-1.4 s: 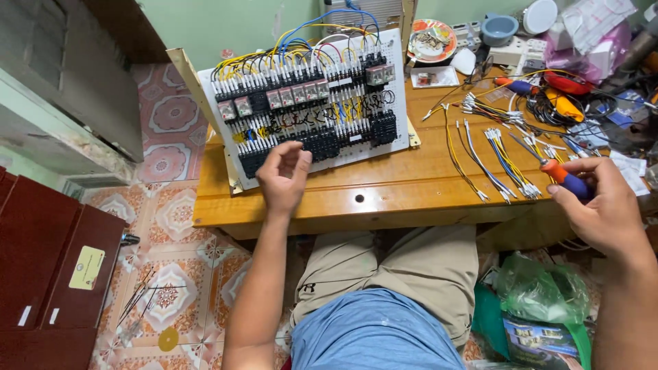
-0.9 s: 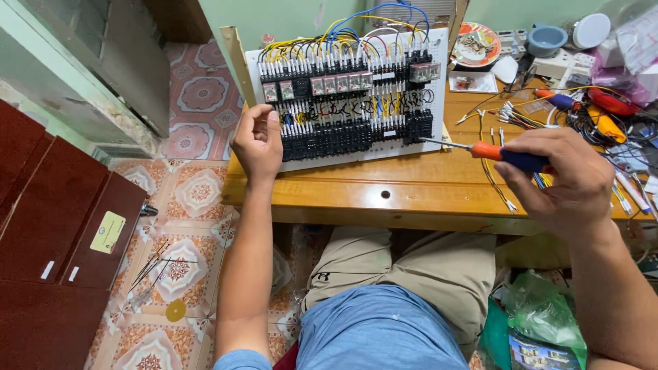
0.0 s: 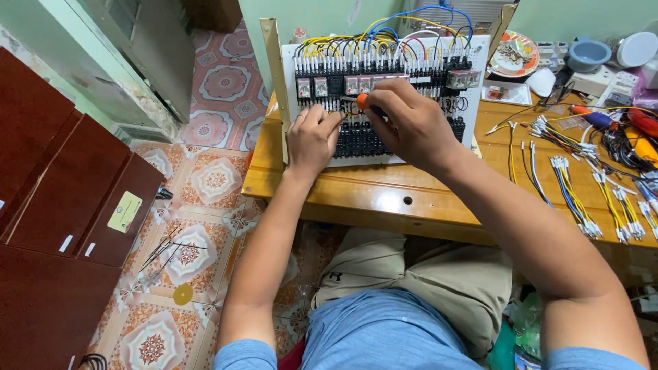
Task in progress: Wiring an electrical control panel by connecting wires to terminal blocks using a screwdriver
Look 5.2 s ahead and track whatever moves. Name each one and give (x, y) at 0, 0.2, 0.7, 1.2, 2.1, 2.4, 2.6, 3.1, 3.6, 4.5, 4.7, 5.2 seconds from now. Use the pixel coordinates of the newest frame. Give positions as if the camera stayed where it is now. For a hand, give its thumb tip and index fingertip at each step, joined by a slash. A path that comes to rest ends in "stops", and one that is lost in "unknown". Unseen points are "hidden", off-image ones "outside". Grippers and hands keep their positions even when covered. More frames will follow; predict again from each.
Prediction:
orange and blue handled screwdriver: (365, 102) (359, 100) hidden hidden hidden hidden hidden hidden hidden hidden hidden (369, 127)
left hand: (337, 116)/(338, 120) (339, 119)/(342, 114) (334, 128)/(334, 121) (341, 126)/(340, 124) (335, 119)/(333, 127) (333, 116)/(329, 127) (328, 111)/(326, 126) (334, 114)/(328, 117) (337, 113)/(330, 109) (331, 112)/(324, 119) (328, 111)/(326, 117) (341, 111)/(344, 102)
right hand: (367, 106)/(365, 101) (363, 104)/(358, 98) (327, 117)/(327, 115) (325, 119)/(320, 113) (327, 118)/(326, 115) (334, 109)/(328, 98) (333, 106)/(330, 92) (342, 103)/(326, 86) (337, 109)/(327, 99) (341, 105)/(329, 92) (340, 101)/(345, 103) (356, 122)/(373, 120)

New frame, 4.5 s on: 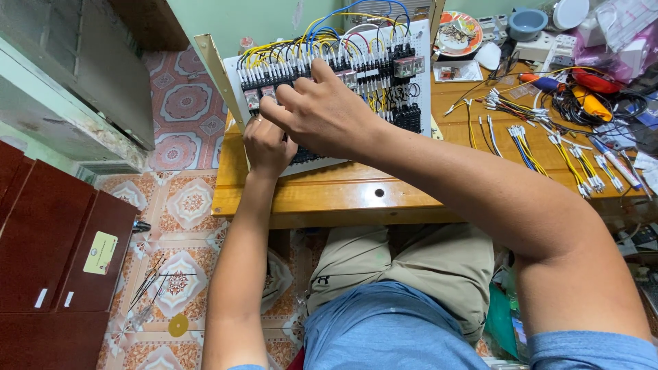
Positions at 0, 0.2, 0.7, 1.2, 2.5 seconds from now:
orange and blue handled screwdriver: hidden hidden (322, 130) (307, 137) hidden
left hand: (287, 120)/(282, 128) (284, 120)/(283, 126) (296, 117)/(297, 108) (301, 122)/(300, 110) (298, 112)/(295, 111)
right hand: (290, 113)/(275, 102) (287, 110)/(292, 111) (308, 128)/(324, 123) (306, 138)/(313, 132) (297, 168)/(294, 163)

